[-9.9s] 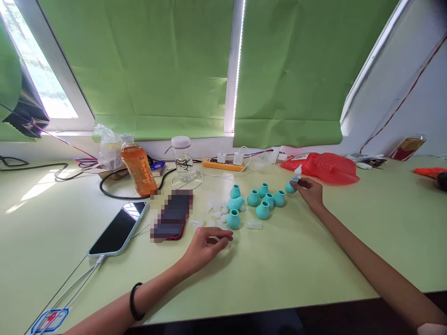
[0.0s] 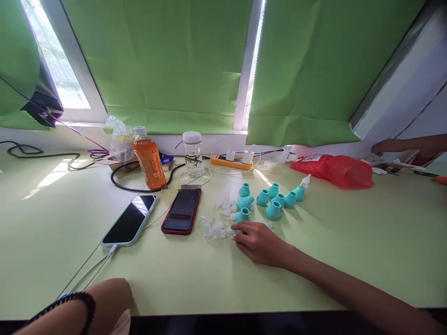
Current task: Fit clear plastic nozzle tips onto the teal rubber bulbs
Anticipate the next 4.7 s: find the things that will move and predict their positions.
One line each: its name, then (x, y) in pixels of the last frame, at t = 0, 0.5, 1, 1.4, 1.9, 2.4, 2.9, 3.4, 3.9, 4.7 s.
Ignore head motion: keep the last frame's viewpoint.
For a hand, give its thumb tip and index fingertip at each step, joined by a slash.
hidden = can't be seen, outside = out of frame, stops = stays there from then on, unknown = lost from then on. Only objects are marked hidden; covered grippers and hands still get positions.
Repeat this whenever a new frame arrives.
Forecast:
clear plastic connector tube: (231, 233) (247, 238) stops
right hand: (240, 242)/(240, 246) (253, 240)/(249, 239) (250, 235)/(247, 237) (250, 237)/(248, 236) (252, 240)/(247, 235) (254, 240)/(248, 239) (253, 242)/(249, 241) (253, 242)/(248, 241) (251, 242)/(247, 238) (251, 243)/(249, 246)

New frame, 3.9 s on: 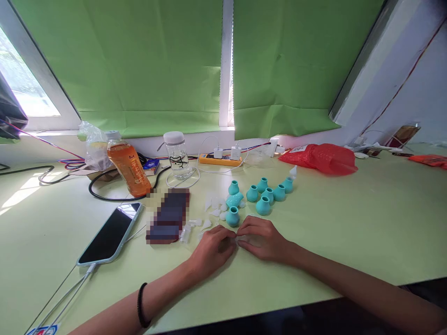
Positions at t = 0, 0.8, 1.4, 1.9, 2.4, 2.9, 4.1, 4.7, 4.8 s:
teal rubber bulb: (233, 217) (233, 217) (233, 217) (233, 217) (233, 217) (236, 218) (252, 235) stops
clear plastic connector tube: (236, 240) (237, 240) (237, 240) (239, 239) (236, 231) (222, 219) (231, 234) (233, 239) (234, 239)
left hand: (233, 243)/(237, 239) (235, 243)/(237, 247) (233, 243)/(233, 242) (234, 243)/(235, 239) (231, 238)/(234, 232) (220, 226)/(222, 217) (236, 239)/(234, 229) (236, 245)/(239, 240) (235, 246)/(240, 241)
right hand: (241, 243)/(236, 239) (241, 244)/(239, 247) (240, 246)/(237, 245) (240, 245)/(234, 241) (243, 235)/(240, 223) (239, 224)/(234, 207) (248, 235)/(243, 231) (244, 245)/(241, 238) (243, 247)/(241, 238)

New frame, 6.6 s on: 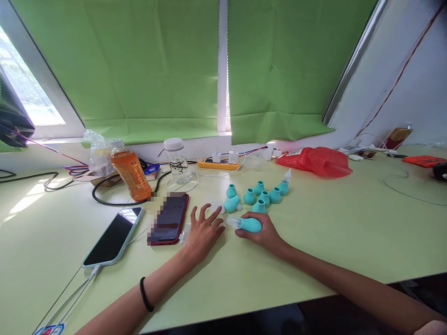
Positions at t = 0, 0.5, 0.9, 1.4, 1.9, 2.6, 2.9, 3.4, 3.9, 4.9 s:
teal rubber bulb: (251, 225) (250, 227) (251, 227) (251, 228) (253, 234) (253, 239) (253, 234) (273, 202) (290, 198) (291, 199)
clear plastic connector tube: (235, 223) (234, 226) (234, 225) (234, 228) (235, 233) (235, 239) (235, 232) (265, 191) (293, 189) (295, 188)
translucent cone nozzle tip: hidden hidden (218, 214) (223, 227) (225, 232) (227, 238) (226, 231) (261, 184) (296, 184) (298, 183)
left hand: (222, 226)/(224, 223) (218, 227)/(228, 221) (217, 217)/(217, 214) (226, 230)/(227, 223) (228, 237)/(229, 232) (229, 244)/(230, 240) (228, 235)/(229, 230) (219, 228)/(224, 221) (217, 233)/(220, 230) (215, 228)/(219, 230)
right hand: (236, 232)/(240, 224) (236, 234)/(240, 226) (237, 234)/(241, 227) (239, 236)/(241, 228) (246, 235)/(242, 231) (245, 240)/(242, 237) (241, 241)/(239, 228) (264, 200)/(268, 193) (288, 190)/(293, 187) (255, 218)/(253, 211)

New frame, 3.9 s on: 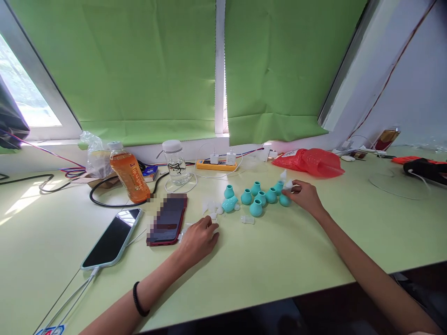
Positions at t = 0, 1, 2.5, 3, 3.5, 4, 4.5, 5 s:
clear plastic connector tube: (247, 220) (246, 219) (228, 227) (228, 228) (228, 229) (228, 229) (228, 231) (226, 233)
left hand: (215, 233)/(218, 230) (213, 228)/(217, 230) (222, 232)/(226, 226) (223, 233)/(229, 226) (225, 237)/(229, 224) (224, 237)/(232, 227) (224, 230)/(229, 229) (226, 236)/(230, 230)
right hand: (283, 190)/(288, 188) (252, 217)/(250, 211) (228, 232)/(227, 226) (229, 230)/(228, 228) (230, 229)/(230, 228) (231, 230)/(230, 228) (230, 237)/(226, 228) (230, 240)/(225, 230)

